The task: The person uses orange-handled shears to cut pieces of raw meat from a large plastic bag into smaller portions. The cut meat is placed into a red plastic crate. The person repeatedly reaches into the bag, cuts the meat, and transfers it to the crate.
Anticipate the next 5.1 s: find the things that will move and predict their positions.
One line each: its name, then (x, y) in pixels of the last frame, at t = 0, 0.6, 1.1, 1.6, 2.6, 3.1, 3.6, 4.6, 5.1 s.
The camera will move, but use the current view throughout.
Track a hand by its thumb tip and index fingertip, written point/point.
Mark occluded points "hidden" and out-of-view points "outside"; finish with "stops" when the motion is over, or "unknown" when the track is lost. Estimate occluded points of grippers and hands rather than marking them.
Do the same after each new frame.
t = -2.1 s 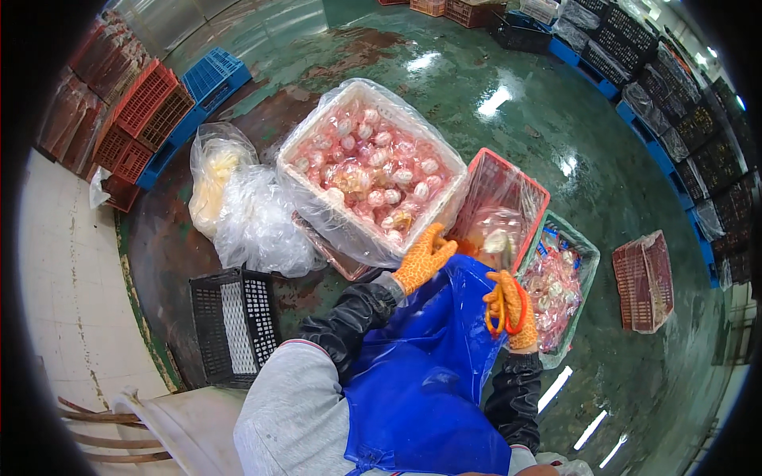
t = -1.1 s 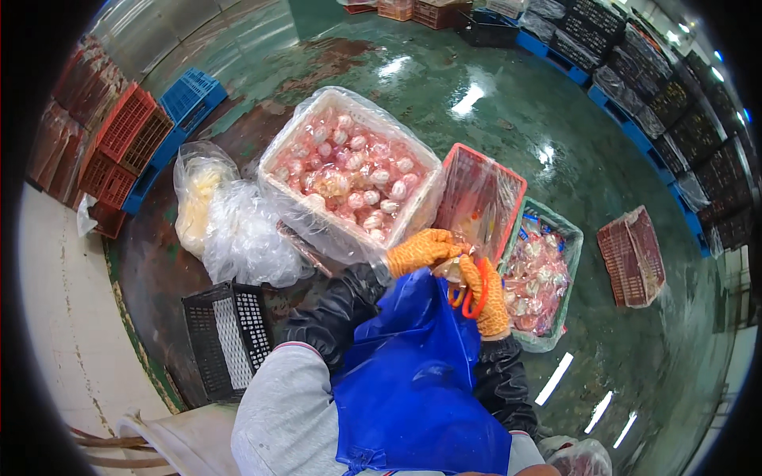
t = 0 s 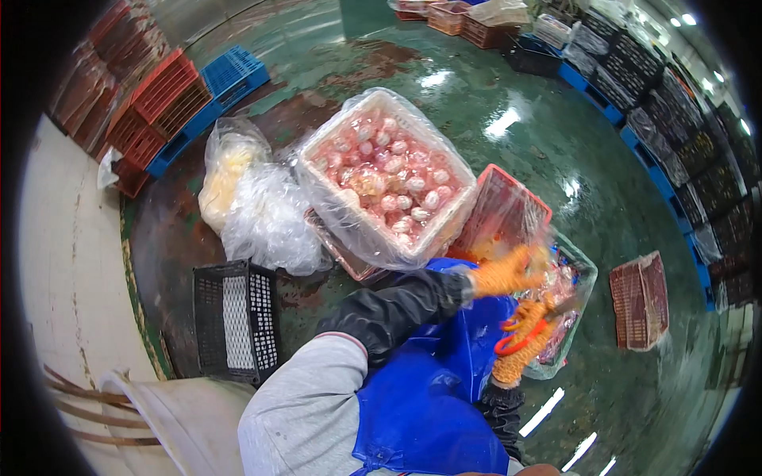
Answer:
orange-handled shears: (538, 326) (542, 333) (531, 334) (512, 302) (509, 294) (482, 296) (490, 297) (485, 289) (505, 302)
plastic-wrapped white egg: hidden hidden (389, 196) (441, 214) (493, 263) (484, 240) (489, 245) (470, 235) (520, 251)
left hand: (533, 272)/(529, 249) (385, 211)/(376, 204) (393, 198)/(393, 194) (408, 201)/(418, 207) (498, 265)/(496, 277) (474, 232)/(476, 238) (483, 240)/(485, 247) (477, 237)/(473, 240) (499, 256)/(497, 246)
right hand: (551, 319)/(535, 306) (542, 331)/(538, 315) (531, 330)/(529, 318) (503, 289)/(522, 274) (503, 278)/(512, 263) (468, 290)/(484, 271) (479, 289)/(482, 280) (489, 265)/(470, 276) (520, 280)/(508, 282)

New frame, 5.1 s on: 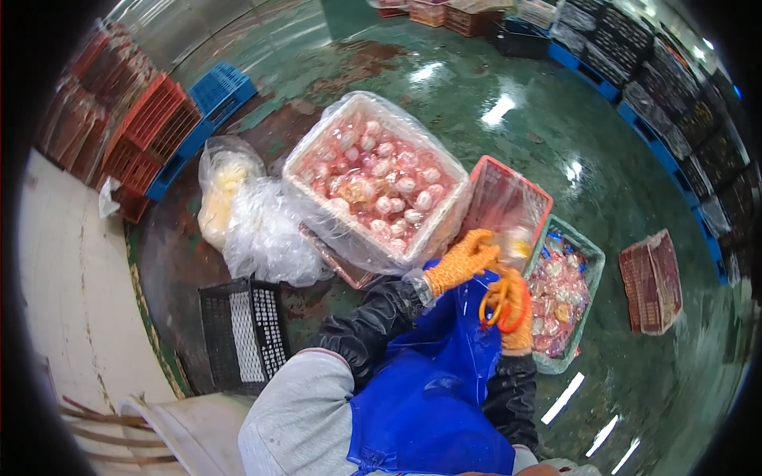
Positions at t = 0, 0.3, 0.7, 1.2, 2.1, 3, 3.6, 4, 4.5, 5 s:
orange-handled shears: (504, 300) (533, 325) (524, 336) (497, 266) (488, 290) (479, 307) (488, 298) (482, 288) (526, 315) (546, 348)
plastic-wrapped white egg: hidden hidden (391, 214) (438, 215) (482, 308) (472, 249) (467, 246) (459, 231) (540, 255) hidden
left hand: (494, 252)/(491, 241) (420, 214)/(406, 204) (397, 207)/(385, 200) (426, 201)/(439, 193) (489, 321)/(483, 325) (466, 230)/(470, 252) (465, 237)/(470, 255) (467, 237)/(469, 239) (437, 214)/(432, 212) (414, 216)/(408, 206)
right hand: (518, 275)/(505, 278) (541, 313)/(536, 300) (535, 325)/(527, 315) (479, 261)/(502, 237) (481, 297)/(484, 270) (461, 304)/(479, 285) (482, 296)/(470, 294) (500, 271)/(461, 282) (536, 294)/(518, 289) (557, 339)/(548, 333)

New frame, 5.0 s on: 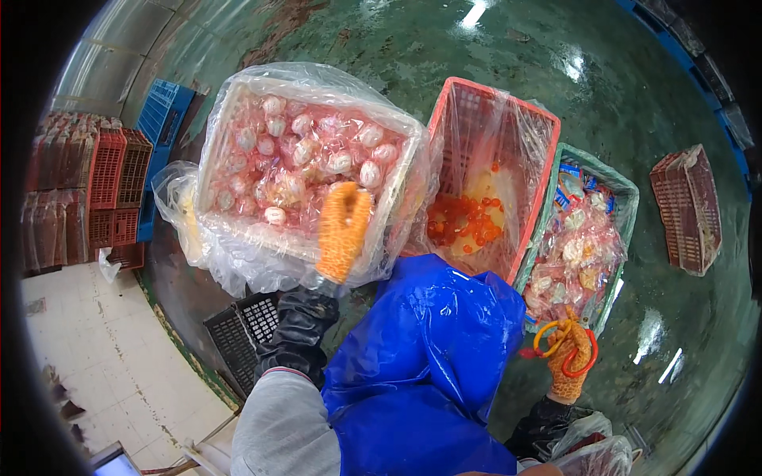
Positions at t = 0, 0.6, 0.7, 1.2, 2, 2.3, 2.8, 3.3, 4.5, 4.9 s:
orange-handled shears: (566, 340) (581, 345) (580, 346) (569, 349) (564, 337) (555, 353) (526, 347) (517, 346) (492, 341) (461, 331)
plastic-wrapped yellowish egg: (285, 189) (285, 189) (285, 189) (285, 189) (302, 179) (308, 175) (275, 162) (274, 141) (404, 224) (432, 243)
left hand: (366, 201)/(355, 187) (462, 241)/(459, 239) (460, 250)/(457, 246) (557, 204)/(549, 198) (303, 167)/(288, 145) (322, 179)/(321, 168) (283, 156)/(285, 154) (280, 140)/(279, 128) (382, 214)/(425, 224) (408, 239)/(438, 253)
right hand: (580, 331)/(570, 317) (594, 333)/(588, 319) (592, 334)/(586, 321) (585, 338)/(577, 323) (566, 329)/(575, 306) (563, 344)/(572, 316) (541, 333)/(527, 307) (511, 333)/(516, 305) (468, 320)/(487, 293) (433, 327)/(457, 290)

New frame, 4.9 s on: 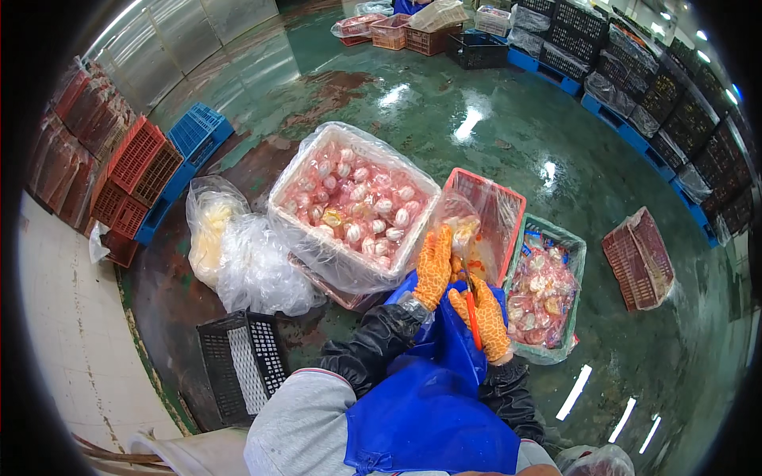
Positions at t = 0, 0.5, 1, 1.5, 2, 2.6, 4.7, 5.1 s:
orange-handled shears: (470, 303) (474, 296) (475, 293) (472, 293) (478, 288) (472, 289) (493, 304) (471, 276)
plastic-wrapped yellowish egg: (460, 228) (466, 233) (454, 237) (442, 239) (448, 232) (455, 224) hidden hidden
plastic-wrapped white egg: hidden hidden hidden hidden hidden hidden (360, 215) (446, 242)
left hand: (444, 230)/(458, 245) (453, 238)/(454, 248) (444, 233)/(452, 253) (448, 241)/(444, 257) (454, 246)/(459, 253) (457, 237)/(458, 249) (362, 209)/(362, 214) (409, 236)/(417, 237)
right hand: (453, 296)/(466, 278) (459, 291)/(460, 282) (480, 293)/(462, 294) (471, 289)/(459, 295) (494, 270)/(452, 286) (462, 285)/(458, 279) (486, 298)/(477, 297) (461, 280)/(479, 256)

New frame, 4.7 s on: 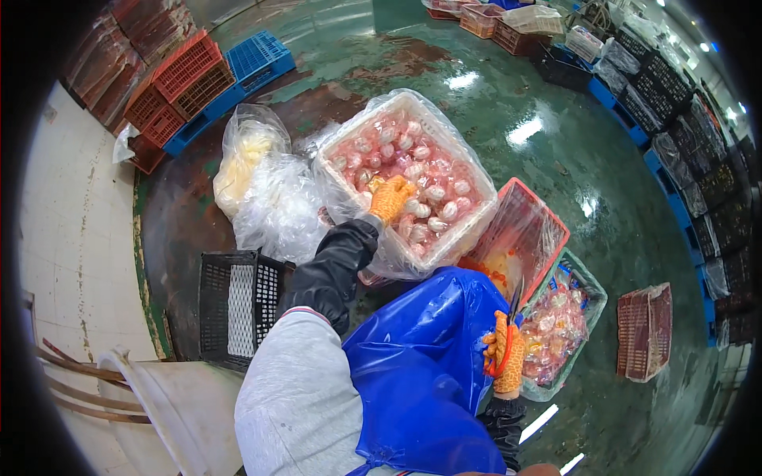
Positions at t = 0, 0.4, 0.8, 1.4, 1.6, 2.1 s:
orange-handled shears: (510, 330) (503, 298) (518, 301) (502, 312) (506, 309) (511, 305)
plastic-wrapped white egg: (408, 194) (485, 252) (493, 293) (485, 300) (487, 302) (486, 295)
left hand: (412, 188)/(410, 194) (453, 233)/(459, 236) (481, 255)/(487, 271) (492, 294)/(483, 306) (494, 302)/(485, 311) (499, 293)/(489, 300)
right hand: (506, 322)/(497, 316) (493, 299)/(518, 281) (506, 298)/(512, 284) (487, 309)/(500, 293) (492, 307)/(501, 293) (499, 300)/(508, 286)

